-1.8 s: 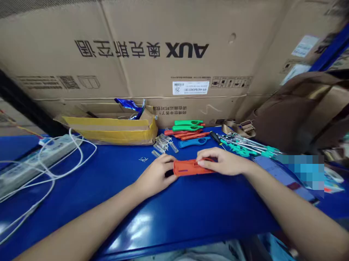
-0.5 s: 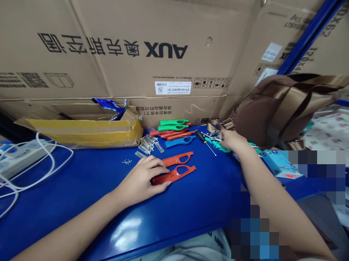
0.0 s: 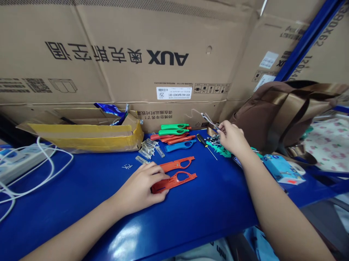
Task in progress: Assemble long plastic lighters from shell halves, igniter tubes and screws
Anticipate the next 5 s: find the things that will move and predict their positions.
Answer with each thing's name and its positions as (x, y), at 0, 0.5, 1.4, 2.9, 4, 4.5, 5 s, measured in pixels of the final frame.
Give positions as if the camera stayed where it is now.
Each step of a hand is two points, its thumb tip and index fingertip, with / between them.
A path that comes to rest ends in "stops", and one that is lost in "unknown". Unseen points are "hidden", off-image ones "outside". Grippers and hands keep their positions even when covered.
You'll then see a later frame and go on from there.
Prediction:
orange lighter shell half (inner side, base): (174, 182) (173, 181) (166, 186) (161, 179) (160, 181) (159, 181) (157, 180)
orange lighter shell half (cover): (176, 165) (176, 165) (176, 165) (176, 165) (170, 163) stops
metal igniter tube with teal tip and wires: (216, 128) (180, 159) (182, 170) (188, 163) (190, 173) stops
left hand: (164, 190)/(171, 182) (167, 190)/(177, 180) (161, 173)/(163, 169) (151, 186)/(155, 176) (160, 184)/(165, 176) (164, 184)/(167, 176) (161, 182)/(167, 175)
right hand: (219, 132)/(217, 129) (182, 162)/(181, 161) (175, 175)/(174, 174) (181, 169)/(182, 168) (186, 165)/(184, 167) (213, 153)/(209, 153) (194, 177)/(190, 174)

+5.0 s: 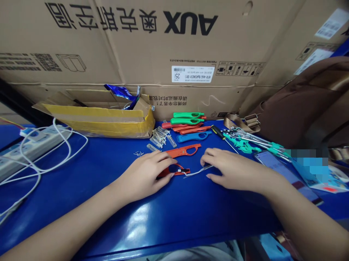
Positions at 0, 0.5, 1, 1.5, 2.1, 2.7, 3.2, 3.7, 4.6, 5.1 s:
metal igniter tube with teal tip and wires: (207, 167) (199, 155) (192, 165) (193, 168) (193, 168) (194, 166) (194, 168) (196, 166) (195, 165) (196, 163)
left hand: (173, 173)/(180, 166) (176, 170)/(179, 161) (160, 163)/(169, 161) (158, 166)/(167, 166) (165, 178)/(168, 169) (166, 177)/(169, 168) (167, 178)/(168, 170) (170, 177)/(171, 165) (169, 167)/(171, 166) (168, 167)/(173, 166)
right hand: (209, 172)/(204, 168) (198, 159)/(199, 159) (192, 167)/(187, 168) (195, 168)/(194, 170) (194, 167)/(195, 171) (193, 166)/(193, 168) (194, 167)/(195, 172) (190, 171)/(188, 169) (179, 173)/(182, 172) (180, 172)/(180, 173)

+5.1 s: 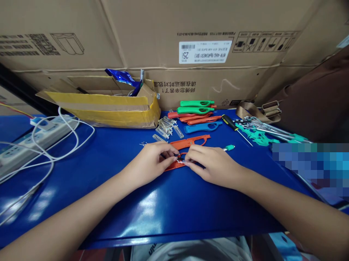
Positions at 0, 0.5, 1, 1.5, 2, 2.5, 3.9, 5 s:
orange lighter shell half (inner side, base): (179, 164) (180, 159) (182, 160) (184, 162) (184, 164) (184, 165) (184, 163) (190, 160)
metal igniter tube with teal tip and wires: (206, 155) (208, 154) (210, 156) (215, 161) (217, 165) (216, 164) (216, 164) (219, 162)
left hand: (175, 158)/(179, 157) (172, 154)/(177, 155) (173, 158)/(179, 156) (180, 162)/(186, 160) (178, 162)/(184, 156) (180, 163)/(184, 156) (183, 159)/(184, 155) (187, 159)/(188, 150)
right hand: (188, 163)/(188, 164) (192, 163)/(194, 162) (191, 156)/(187, 155) (190, 159)/(185, 159) (190, 160)/(184, 161) (190, 163)/(184, 165) (193, 162)/(184, 161) (238, 132)/(241, 134)

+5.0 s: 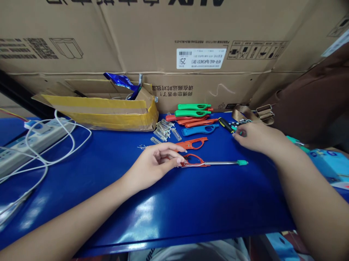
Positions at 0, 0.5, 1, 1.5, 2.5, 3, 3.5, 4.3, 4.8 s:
small teal plastic trigger: hidden hidden hidden (248, 127) (194, 153) (190, 161) (191, 155) (190, 162) (189, 161)
left hand: (185, 161)/(185, 153) (186, 160)/(186, 150) (182, 157)/(182, 160) (183, 156)/(176, 163) (182, 156)/(175, 164) (185, 163)/(186, 166) (180, 159)/(182, 155) (180, 162)/(183, 162) (180, 163)/(184, 162)
right hand: (234, 134)/(237, 137) (247, 134)/(246, 134) (240, 135)/(246, 137) (244, 130)/(248, 131) (190, 152)/(189, 151) (188, 160)/(188, 153) (198, 158)/(198, 161) (197, 163)/(200, 167) (198, 162)/(199, 168)

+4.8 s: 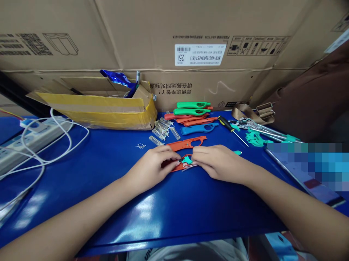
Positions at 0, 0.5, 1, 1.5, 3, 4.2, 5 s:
left hand: (178, 162)/(182, 161) (178, 163)/(183, 162) (175, 164)/(182, 163) (174, 164)/(182, 164) (174, 163)/(183, 157) (177, 169)/(187, 166) (179, 172)/(185, 161)
right hand: (196, 161)/(198, 167) (197, 162)/(198, 169) (195, 162)/(195, 167) (197, 163)/(197, 170) (197, 163)/(196, 169) (194, 163)/(194, 164) (194, 172)/(192, 168)

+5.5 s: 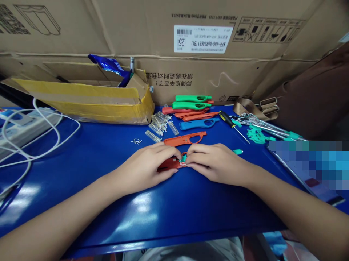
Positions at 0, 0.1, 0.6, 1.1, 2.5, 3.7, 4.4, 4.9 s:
left hand: (175, 169)/(180, 162) (175, 169)/(179, 164) (175, 170)/(181, 167) (176, 170)/(181, 168) (179, 165)/(179, 168) (178, 168)/(182, 170) stops
right hand: (190, 165)/(188, 167) (190, 164)/(188, 166) (187, 169)/(182, 167) (188, 168)/(185, 170) (192, 164)/(191, 165) (197, 163)/(196, 165) (197, 159)/(197, 160) (198, 160)/(197, 162)

